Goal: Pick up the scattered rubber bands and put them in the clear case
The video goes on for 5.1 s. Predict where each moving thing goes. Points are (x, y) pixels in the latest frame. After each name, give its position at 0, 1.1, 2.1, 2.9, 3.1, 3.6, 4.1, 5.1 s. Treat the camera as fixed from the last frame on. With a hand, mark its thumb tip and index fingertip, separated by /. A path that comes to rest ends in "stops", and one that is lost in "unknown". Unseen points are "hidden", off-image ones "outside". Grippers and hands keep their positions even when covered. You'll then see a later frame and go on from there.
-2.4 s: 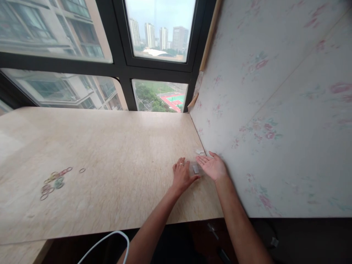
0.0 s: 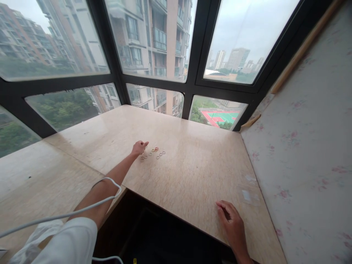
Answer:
left hand: (149, 143)/(146, 147) (149, 145)/(144, 143) (168, 139)/(165, 140) (156, 146)/(155, 142) (159, 153)/(158, 151) (158, 144)/(158, 146) (144, 136)/(141, 141) (128, 154)/(126, 151)

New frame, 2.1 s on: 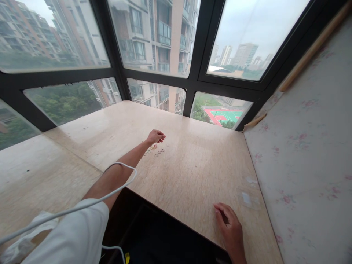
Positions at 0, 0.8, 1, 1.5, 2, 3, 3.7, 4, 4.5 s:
left hand: (168, 137)/(164, 138) (155, 144)/(154, 140) (157, 151)/(157, 149) (157, 142)/(157, 143) (142, 133)/(140, 138) (125, 151)/(124, 147) (135, 148)/(136, 146) (145, 149)/(147, 149) (128, 148)/(128, 147)

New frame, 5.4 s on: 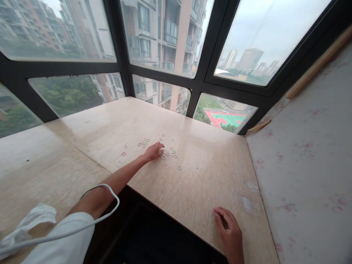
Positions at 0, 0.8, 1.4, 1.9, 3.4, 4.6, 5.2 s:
left hand: (163, 150)/(164, 149) (175, 154)/(176, 152) (160, 146)/(161, 146) (159, 144)/(159, 145) (166, 158)/(167, 156) (173, 172)/(174, 173) (177, 169)/(178, 164)

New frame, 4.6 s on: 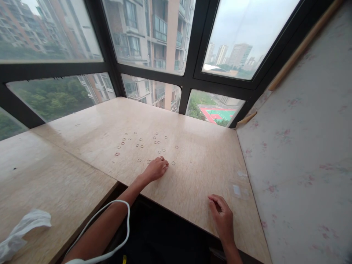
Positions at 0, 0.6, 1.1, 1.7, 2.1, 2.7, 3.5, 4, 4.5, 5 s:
yellow rubber band: hidden hidden hidden (162, 164) (165, 166) (171, 165) (179, 169) (179, 169) (177, 170) (184, 172)
left hand: (167, 168)/(168, 168) (171, 165)/(172, 160) (162, 164)/(163, 160) (158, 166)/(159, 161) (163, 164)/(163, 167) (171, 164)/(172, 167) (180, 186)/(180, 186) (180, 189)/(181, 191) stops
right hand: (212, 201)/(209, 198) (211, 200)/(208, 198) (210, 198)/(207, 197) (209, 202)/(206, 200) (209, 203)/(205, 201) (209, 201)/(205, 198) (210, 197)/(206, 196) (183, 173)/(181, 170) (178, 172)/(178, 173) (185, 176)/(184, 176)

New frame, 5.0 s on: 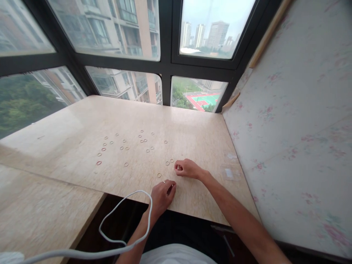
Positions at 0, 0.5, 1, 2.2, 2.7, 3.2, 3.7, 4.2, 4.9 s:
yellow rubber band: (172, 161) (172, 161) (172, 161) (172, 161) (172, 158) (172, 160) (189, 157) (226, 165) hidden
yellow rubber band: (176, 168) (229, 168) (229, 166) hidden hidden hidden hidden hidden hidden
left hand: (174, 185)/(176, 186) (177, 185)/(176, 185) (177, 185)/(176, 185) (176, 181)/(176, 182) (171, 157)/(172, 160) (171, 158)/(169, 161) (192, 156)/(189, 158) (225, 164)/(226, 166) (195, 172)/(196, 175)
right hand: (177, 171)/(176, 172) (228, 168)/(226, 171) (230, 167)/(228, 169) (230, 184)/(233, 185) (218, 188)/(220, 192) stops

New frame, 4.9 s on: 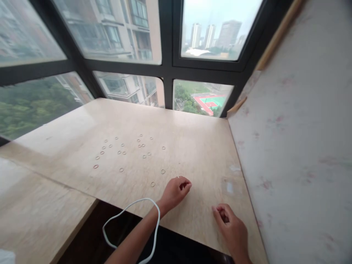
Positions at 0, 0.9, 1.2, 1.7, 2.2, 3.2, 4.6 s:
olive rubber band: (122, 170) (122, 170) (125, 171) (136, 166) (187, 168) hidden hidden
left hand: (190, 185)/(191, 188) (178, 196)/(175, 199) (176, 193)/(174, 197) (180, 196)/(180, 202) (181, 191)/(183, 193) (184, 187)/(185, 190) (150, 139)/(149, 143)
right hand: (214, 208)/(216, 213) (123, 169)/(122, 168) (127, 171)/(126, 173) (133, 170)/(136, 171) (188, 174)/(189, 173) (232, 180)/(230, 178) unknown

